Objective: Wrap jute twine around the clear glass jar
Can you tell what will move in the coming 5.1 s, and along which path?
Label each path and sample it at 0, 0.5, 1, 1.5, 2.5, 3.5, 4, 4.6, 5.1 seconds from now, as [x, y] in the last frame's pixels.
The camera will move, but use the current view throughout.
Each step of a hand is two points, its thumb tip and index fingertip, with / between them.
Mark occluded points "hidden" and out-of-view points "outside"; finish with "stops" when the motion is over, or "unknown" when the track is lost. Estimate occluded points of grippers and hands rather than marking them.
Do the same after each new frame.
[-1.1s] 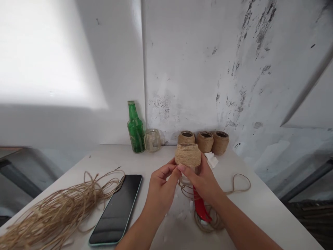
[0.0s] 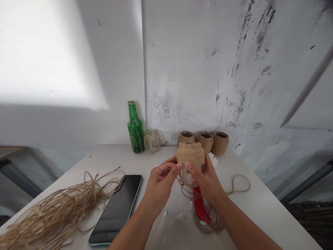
left hand: [185, 163]/[184, 173] [185, 165]/[187, 174] [186, 165]/[187, 174] [184, 163]/[184, 173] [185, 165]/[180, 181] [184, 164]/[179, 178] [186, 165]/[182, 178] [185, 164]/[182, 174] [184, 163]/[179, 178]
right hand: [186, 162]/[191, 151] [181, 164]/[187, 151] [184, 162]/[188, 154] [187, 161]/[189, 151] [186, 161]/[189, 149] [185, 159]/[185, 153] [186, 159]/[186, 154] [189, 158]/[186, 152] [192, 156]/[187, 152]

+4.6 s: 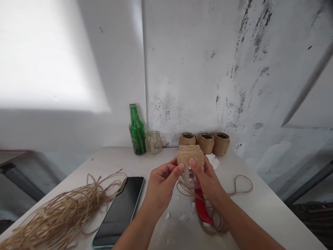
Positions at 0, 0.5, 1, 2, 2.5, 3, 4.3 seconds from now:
left hand: [187, 164]/[184, 175] [186, 164]/[181, 179] [186, 166]/[181, 180] [184, 163]/[181, 174] [184, 162]/[176, 177] [186, 165]/[181, 179] [181, 162]/[177, 177]
right hand: [191, 159]/[188, 153] [194, 157]/[189, 153] [185, 163]/[185, 156] [191, 159]/[186, 154] [190, 158]/[185, 156] [189, 158]/[184, 156] [193, 155]/[184, 155]

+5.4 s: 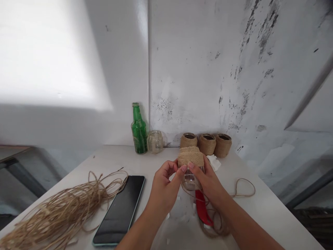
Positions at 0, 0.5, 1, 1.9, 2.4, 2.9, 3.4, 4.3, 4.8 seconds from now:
glass jar half wrapped in twine: [190, 167] [192, 167] [190, 166] [193, 167] [203, 158] [208, 154] [195, 164] [192, 167] [194, 166]
working strand of jute twine: [209, 215] [209, 216] [209, 215] [209, 217] [212, 208] [215, 211] [213, 219] [212, 217] [213, 216]
left hand: [188, 165]/[178, 176] [184, 164]/[178, 173] [185, 165]/[178, 174] [184, 163]/[182, 168] [199, 177]/[189, 180] [178, 177]/[176, 161] [190, 170]/[186, 178] [190, 167]/[183, 179] [191, 170]/[189, 181]
right hand: [190, 162]/[190, 154] [193, 160]/[191, 154] [187, 164]/[188, 155] [191, 162]/[191, 155] [200, 155]/[204, 149] [211, 149]/[208, 146] [191, 163]/[195, 154] [189, 164]/[191, 153] [190, 167]/[193, 153]

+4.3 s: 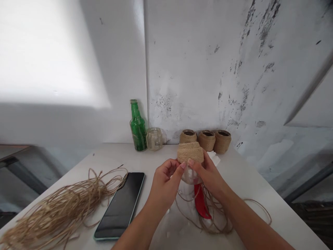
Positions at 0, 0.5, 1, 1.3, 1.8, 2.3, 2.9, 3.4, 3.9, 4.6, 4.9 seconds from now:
working strand of jute twine: [211, 211] [212, 210] [211, 210] [209, 211] [208, 212] [208, 213] [203, 214] [203, 213] [201, 213] [201, 212] [201, 211]
left hand: [188, 162]/[182, 174] [190, 165]/[188, 177] [190, 164]/[189, 176] [186, 162]/[185, 172] [188, 163]/[185, 173] [186, 161]/[183, 173] [187, 163]/[185, 175] [186, 162]/[185, 174] [184, 164]/[183, 173] [185, 162]/[184, 175] [184, 162]/[185, 172]
right hand: [188, 159]/[190, 149] [189, 163]/[192, 150] [190, 162]/[191, 148] [186, 160]/[190, 146] [188, 158]/[192, 147] [192, 158]/[192, 149] [189, 157]/[189, 151] [191, 155]/[189, 151] [187, 157]/[195, 145] [190, 155]/[192, 146] [191, 155]/[192, 146]

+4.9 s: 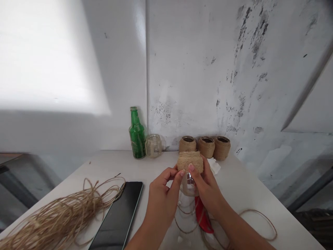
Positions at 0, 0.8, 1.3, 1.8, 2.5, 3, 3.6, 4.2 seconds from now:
working strand of jute twine: [202, 224] [202, 222] [202, 221] [201, 219] [201, 217] [201, 216] stops
left hand: [184, 170]/[185, 181] [182, 169]/[183, 180] [181, 167]/[182, 178] stops
right hand: [191, 163]/[191, 153] [194, 161]/[191, 154] [196, 161]/[190, 157] [198, 159]/[191, 157] [194, 160]/[188, 156] [191, 162]/[189, 156] [193, 161]/[188, 158] [195, 159]/[188, 157]

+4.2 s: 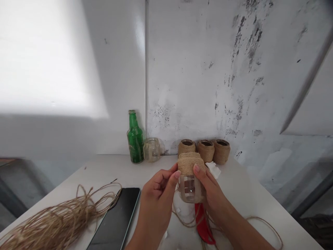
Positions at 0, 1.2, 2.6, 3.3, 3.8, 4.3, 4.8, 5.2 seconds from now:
working strand of jute twine: [201, 223] [199, 222] [199, 221] [196, 218] [195, 217] [195, 216] [195, 215] [197, 218]

